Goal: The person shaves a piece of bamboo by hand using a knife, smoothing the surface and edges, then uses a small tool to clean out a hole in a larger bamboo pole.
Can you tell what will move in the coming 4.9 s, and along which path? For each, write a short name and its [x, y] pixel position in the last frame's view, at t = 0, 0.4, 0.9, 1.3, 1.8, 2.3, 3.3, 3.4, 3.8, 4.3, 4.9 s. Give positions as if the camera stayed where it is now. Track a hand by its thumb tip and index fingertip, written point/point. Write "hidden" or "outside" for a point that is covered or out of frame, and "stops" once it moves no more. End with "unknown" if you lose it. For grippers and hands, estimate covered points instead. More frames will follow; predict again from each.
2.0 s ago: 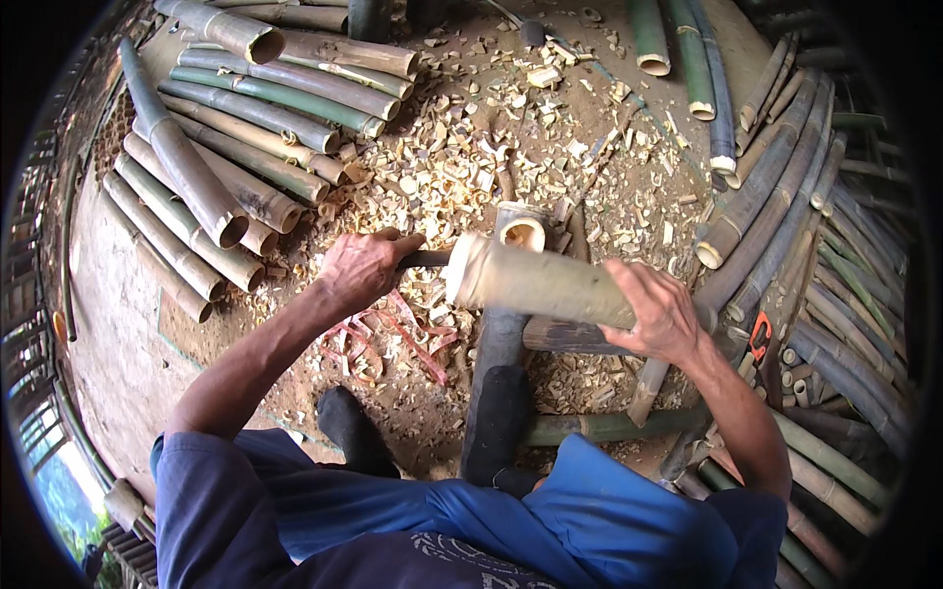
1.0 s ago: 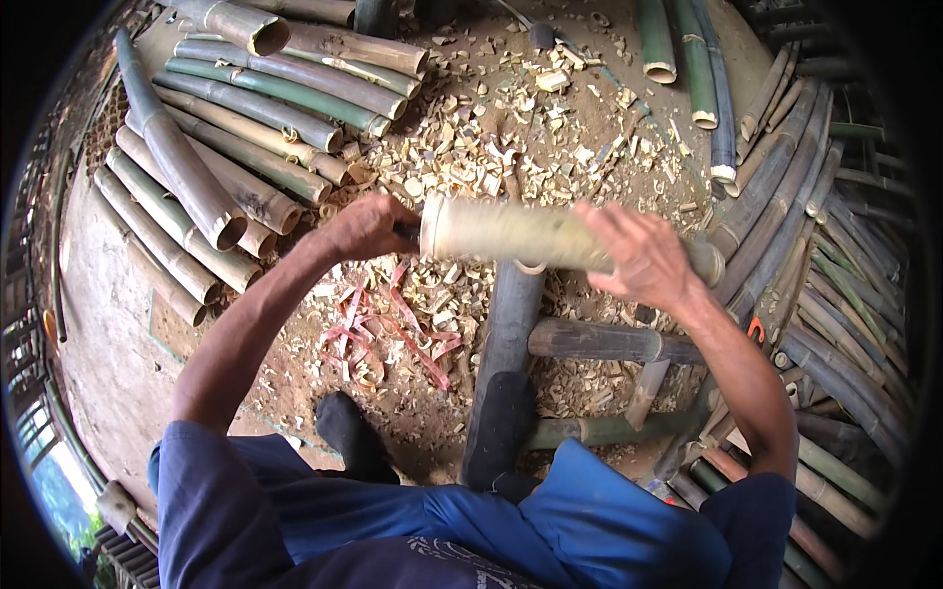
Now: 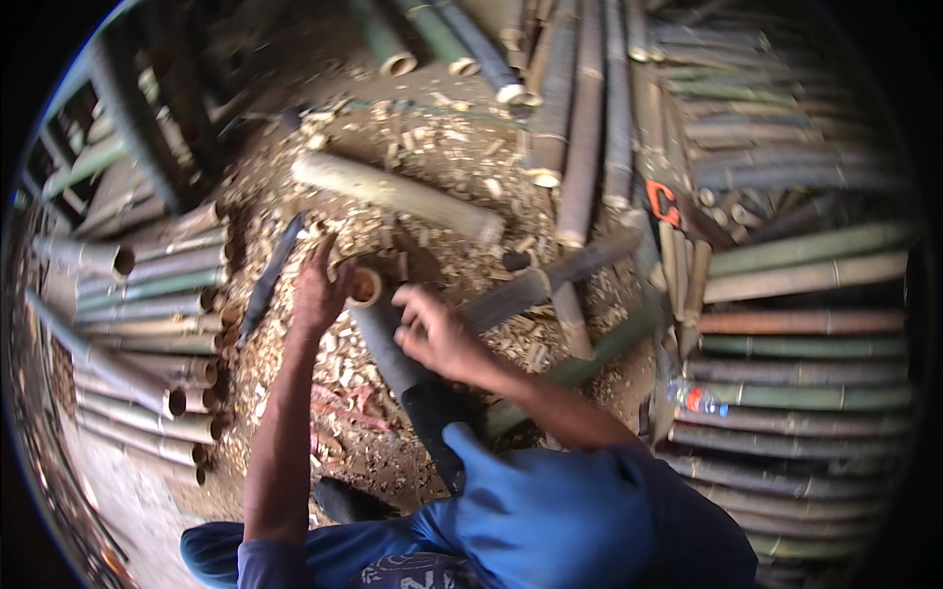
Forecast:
curved carving knife with thick wooden handle: hidden [650, 438] [643, 420] [648, 419] [455, 325] [440, 301] [407, 276] [433, 298] [388, 282] [374, 366] [326, 345]
left hand: [350, 264]/[332, 240] [330, 246]/[328, 249] [337, 250]/[329, 246] [287, 287]/[290, 284] [471, 323]/[463, 252] [461, 332]/[477, 276] [463, 277]/[406, 203] [458, 309]/[440, 232] [445, 273]/[390, 218] [393, 363]/[435, 318] [297, 365]/[285, 365]
right hand: [401, 334]/[402, 302] [624, 375]/[629, 367] [630, 433]/[644, 421] [637, 423]/[640, 420] [487, 289]/[476, 288] [462, 275]/[459, 282] [450, 280]/[441, 266] [439, 296]/[437, 284] [454, 288]/[424, 276] [371, 336]/[371, 338] [362, 322]/[337, 343]

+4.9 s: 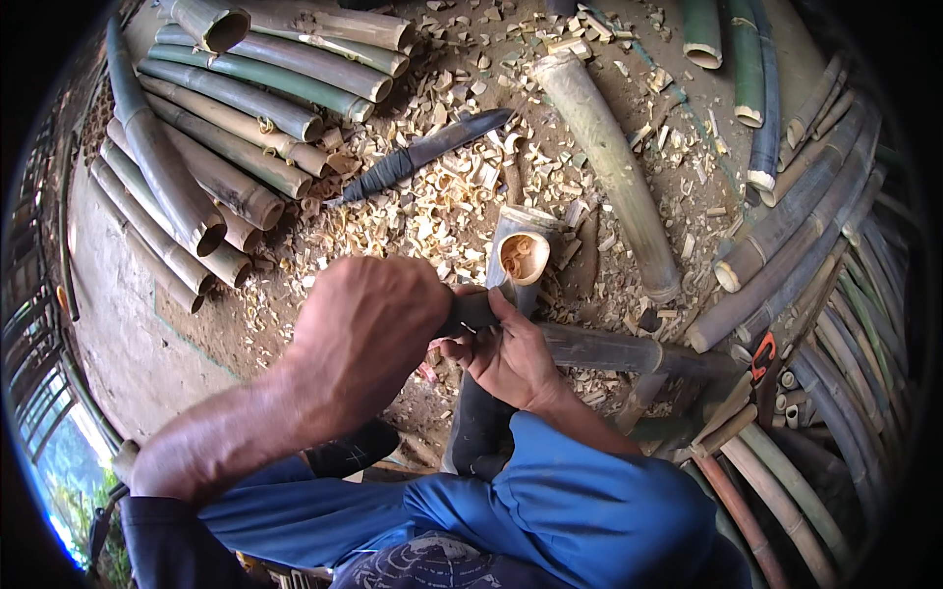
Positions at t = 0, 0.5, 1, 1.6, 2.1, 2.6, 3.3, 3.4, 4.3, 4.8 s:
curved carving knife with thick wooden handle: [457, 314] [527, 371] [439, 327] [463, 361] [426, 312] [422, 316] [406, 289] [440, 257] [407, 295] [440, 269]
left hand: [404, 309]/[389, 300] [534, 400]/[499, 366] [396, 346]/[399, 327] [482, 388]/[459, 361] [415, 320]/[393, 315] [415, 342]/[397, 322] [398, 318]/[381, 295] [408, 259]/[399, 249] [399, 320]/[380, 301] [411, 264]/[413, 255]
right hand: [500, 292]/[459, 297] [533, 303]/[531, 329] [501, 299]/[467, 304] [490, 293]/[481, 313] [498, 273]/[472, 274] [489, 275]/[465, 276] [477, 258]/[455, 256] [505, 252]/[492, 245] [468, 255]/[451, 261] [488, 255]/[476, 250]

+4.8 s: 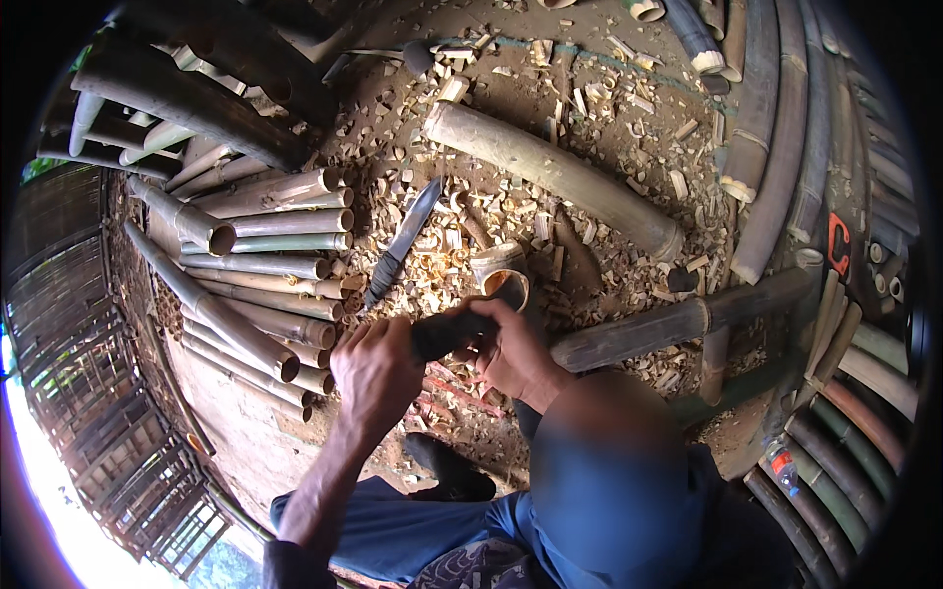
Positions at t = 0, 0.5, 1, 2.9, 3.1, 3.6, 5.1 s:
curved carving knife with thick wooden handle: [436, 334] [447, 316] [504, 313] [572, 252] [507, 215] [596, 302] [545, 365]
left hand: [408, 341]/[405, 335] [411, 320]/[407, 319] [458, 318]/[451, 320] [557, 268]/[540, 183] [502, 252]/[432, 205] [610, 313]/[573, 197] [536, 381]/[584, 337]
right hand: [478, 304]/[465, 305] [485, 295]/[467, 295] [508, 287]/[489, 286] [548, 245]/[552, 218] [517, 227]/[513, 222] [606, 305]/[585, 269] [517, 326]/[518, 323]

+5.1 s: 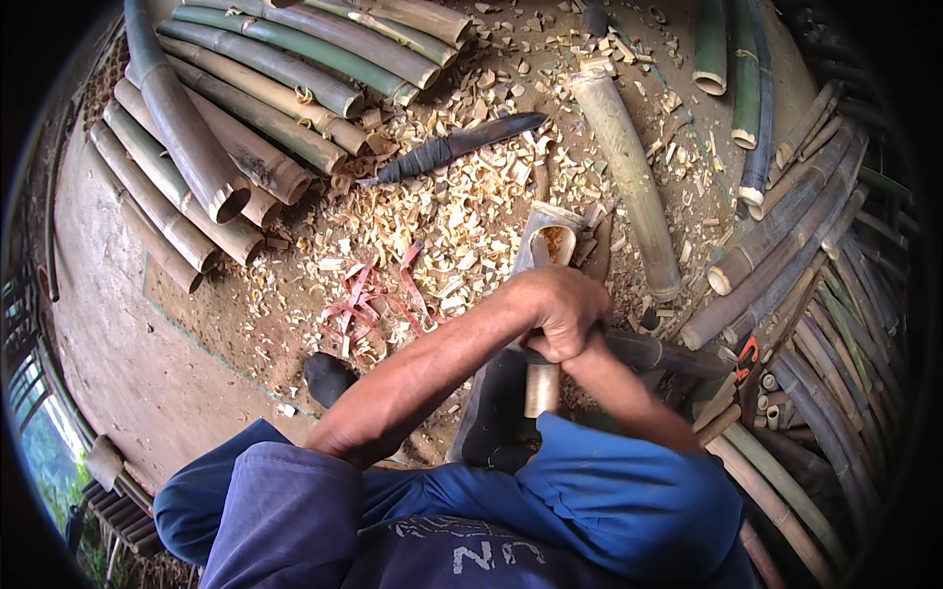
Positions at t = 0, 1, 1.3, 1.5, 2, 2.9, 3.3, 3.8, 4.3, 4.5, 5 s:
curved carving knife with thick wooden handle: [545, 336] [471, 331] [520, 344] [511, 295] [524, 353] [546, 248] [508, 248] [544, 352] [627, 284] [632, 261] [603, 263]
left hand: [548, 347]/[593, 326] [465, 370]/[444, 352] [511, 380]/[483, 352] [458, 300]/[453, 299] [529, 388]/[496, 369] [520, 241]/[511, 246] [476, 239]/[469, 244] [513, 401]/[523, 379] [617, 293]/[680, 260] [632, 270]/[679, 212] [615, 282]/[642, 205]
right hand: [534, 287]/[520, 285] [518, 285]/[498, 302] [549, 296]/[531, 314] [534, 284]/[502, 284] [543, 292]/[530, 321] [552, 241]/[535, 231] [536, 239]/[516, 236] [548, 316]/[529, 318] [618, 265]/[624, 243] [618, 246]/[625, 235] [597, 252]/[599, 248]

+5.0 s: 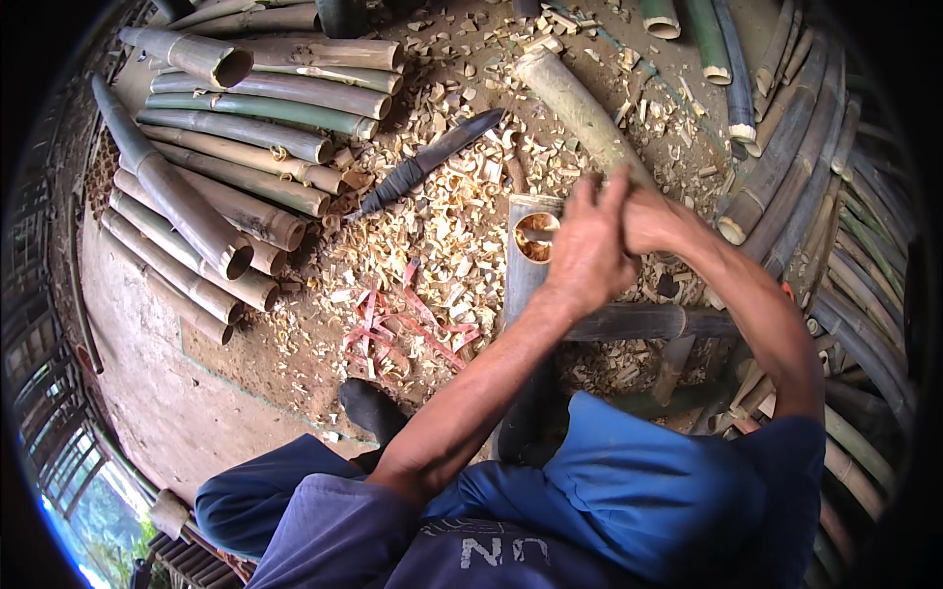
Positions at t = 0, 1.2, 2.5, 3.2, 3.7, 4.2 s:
curved carving knife with thick wooden handle: [597, 239] [459, 260] [519, 254] [611, 232] [599, 216] [589, 313]
left hand: [610, 256]/[618, 170] [424, 286]/[418, 266] [487, 265]/[477, 271] [621, 243]/[669, 183] [614, 241]/[597, 144] [602, 341]/[650, 247]
right hand: [591, 229]/[593, 225] [514, 251]/[485, 259] [540, 236]/[517, 241] [613, 226]/[614, 196] [589, 211]/[589, 212] [575, 314]/[580, 269]

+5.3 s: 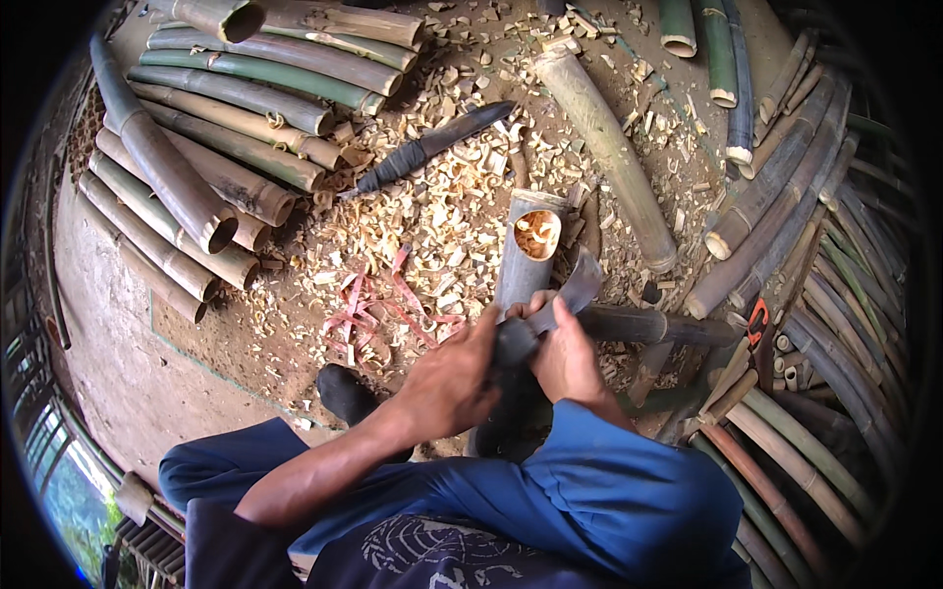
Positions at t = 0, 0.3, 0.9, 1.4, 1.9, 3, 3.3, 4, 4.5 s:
curved carving knife with thick wooden handle: [514, 340] [487, 298] [509, 339] [549, 348] [481, 251] [613, 279] [617, 244] [609, 244] [607, 296]
left hand: [489, 392]/[491, 313] [438, 311]/[429, 294] [500, 371]/[475, 343] [570, 378]/[530, 350] [459, 279]/[436, 253] [606, 298]/[655, 264] [624, 261]/[669, 211] [623, 247]/[626, 153] [620, 307]/[644, 248]
right hand: [560, 298]/[537, 307] [518, 270]/[484, 280] [539, 273]/[517, 298] [556, 294]/[549, 314] [523, 223]/[495, 230] [602, 266]/[607, 249] [612, 238]/[619, 207] [607, 224]/[608, 218] [600, 290]/[597, 260]

